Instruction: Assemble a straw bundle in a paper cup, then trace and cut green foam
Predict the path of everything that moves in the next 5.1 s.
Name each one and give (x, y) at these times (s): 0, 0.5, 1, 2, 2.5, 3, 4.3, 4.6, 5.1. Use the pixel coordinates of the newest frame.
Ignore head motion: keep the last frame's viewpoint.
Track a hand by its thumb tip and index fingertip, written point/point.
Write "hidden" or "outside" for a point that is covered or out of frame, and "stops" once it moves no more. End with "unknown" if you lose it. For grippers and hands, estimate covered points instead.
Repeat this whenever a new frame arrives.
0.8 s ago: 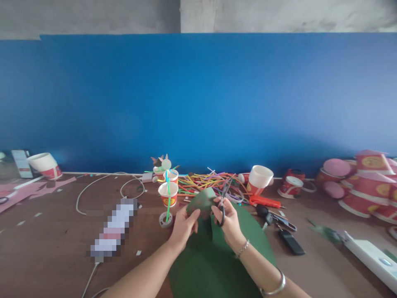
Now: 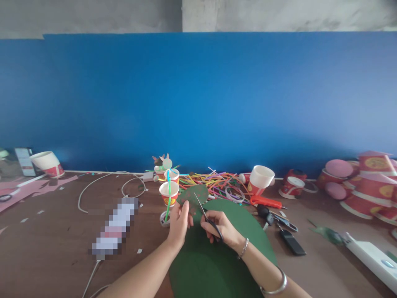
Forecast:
black-handled scissors: (207, 219) (206, 218) (206, 218) (208, 217) (208, 217) (209, 216) (210, 217) (212, 211) (214, 212)
left hand: (188, 201)/(187, 212) (187, 200)/(188, 212) (189, 202)/(188, 214) (193, 204)/(193, 216) (195, 204)/(194, 216) (196, 205)/(195, 217) (194, 206)/(194, 215) (193, 206)/(193, 216) (193, 207)/(193, 219)
right hand: (199, 226)/(204, 227) (198, 225)/(203, 227) (199, 224)/(203, 226) (199, 222)/(202, 224) (199, 221)/(203, 224) (200, 221)/(203, 224) (201, 220)/(206, 223) (205, 213)/(207, 219) (209, 215)/(210, 219)

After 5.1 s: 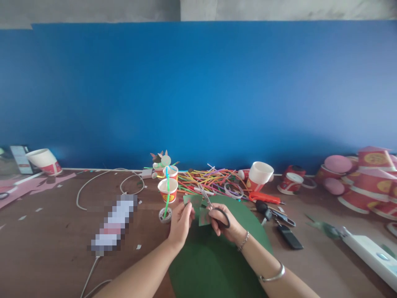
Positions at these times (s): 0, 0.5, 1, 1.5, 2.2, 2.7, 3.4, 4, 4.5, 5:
black-handled scissors: (213, 208) (216, 205) (216, 204) (205, 215) stops
small green foam piece: (192, 202) (194, 208) (203, 207) (195, 203) stops
left hand: (191, 203)/(192, 215) (193, 206)/(188, 218) (202, 209)/(198, 216) (192, 202)/(192, 209) (196, 204)/(196, 211) (197, 205)/(196, 210) (196, 204)/(193, 213) stops
right hand: (208, 211)/(208, 215) (212, 207)/(212, 212) (209, 205)/(210, 207) (196, 220)/(199, 221) stops

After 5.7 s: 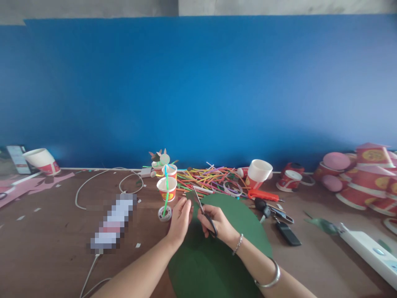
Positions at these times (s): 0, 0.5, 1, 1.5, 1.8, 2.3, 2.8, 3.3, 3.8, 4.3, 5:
black-handled scissors: (205, 213) (205, 213) (205, 213) (205, 213) (206, 212) (210, 206) (210, 205) (202, 216) stops
small green foam piece: (193, 200) (194, 202) (193, 201) (193, 200) (193, 200) (198, 206) (201, 204) (191, 201) stops
left hand: (191, 200)/(187, 211) (192, 201)/(188, 212) (190, 200)/(186, 211) (190, 200)/(187, 211) (190, 200)/(186, 211) (195, 201)/(192, 211) (200, 205)/(198, 210) (192, 200)/(191, 202) stops
right hand: (196, 217)/(200, 220) (196, 217)/(200, 219) (196, 217)/(201, 220) (197, 216)/(200, 220) (197, 215)/(201, 218) (202, 209)/(205, 212) (202, 206)/(205, 208) (194, 220)/(196, 223) stops

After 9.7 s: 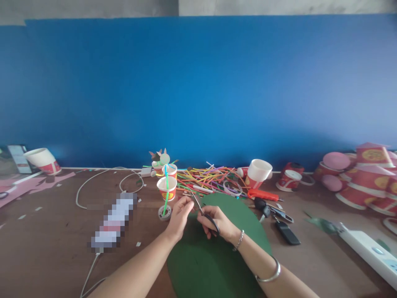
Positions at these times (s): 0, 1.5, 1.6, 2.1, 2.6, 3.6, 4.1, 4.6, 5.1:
small green foam piece: (194, 204) (194, 206) (194, 206) (195, 207) (196, 208) (195, 211) stops
right hand: (195, 218)/(200, 222) (199, 221)/(201, 223) (200, 221)/(202, 223) (201, 221)/(203, 224) (204, 221)/(201, 212) (207, 224)/(205, 219) (206, 225)/(206, 223) (206, 225)/(205, 222) (206, 225)/(207, 228)

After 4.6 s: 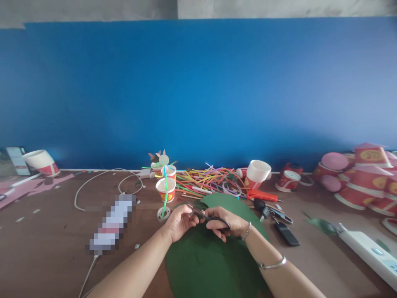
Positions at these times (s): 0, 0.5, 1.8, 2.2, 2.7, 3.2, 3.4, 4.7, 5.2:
black-handled scissors: (209, 219) (210, 218) (210, 219) (210, 218) (208, 214) (217, 202) (216, 204) (205, 212) (203, 214)
small green foam piece: (194, 213) (194, 213) (194, 214) (193, 213) (198, 208) (204, 205) (205, 204) (192, 206) (194, 206)
left hand: (193, 211)/(198, 211) (192, 211)/(197, 211) (192, 212)/(196, 211) (191, 211)/(194, 209) (192, 207)/(189, 208) (203, 215)/(200, 220) (200, 217)/(200, 210) (191, 197)/(187, 204) (193, 201)/(188, 210)
right hand: (205, 226)/(204, 223) (205, 226)/(207, 229) (205, 227)/(211, 231) (205, 226)/(209, 229) (199, 216)/(201, 204) (207, 203)/(211, 198) (207, 207)/(209, 200) (197, 218)/(199, 214) (194, 220)/(197, 219)

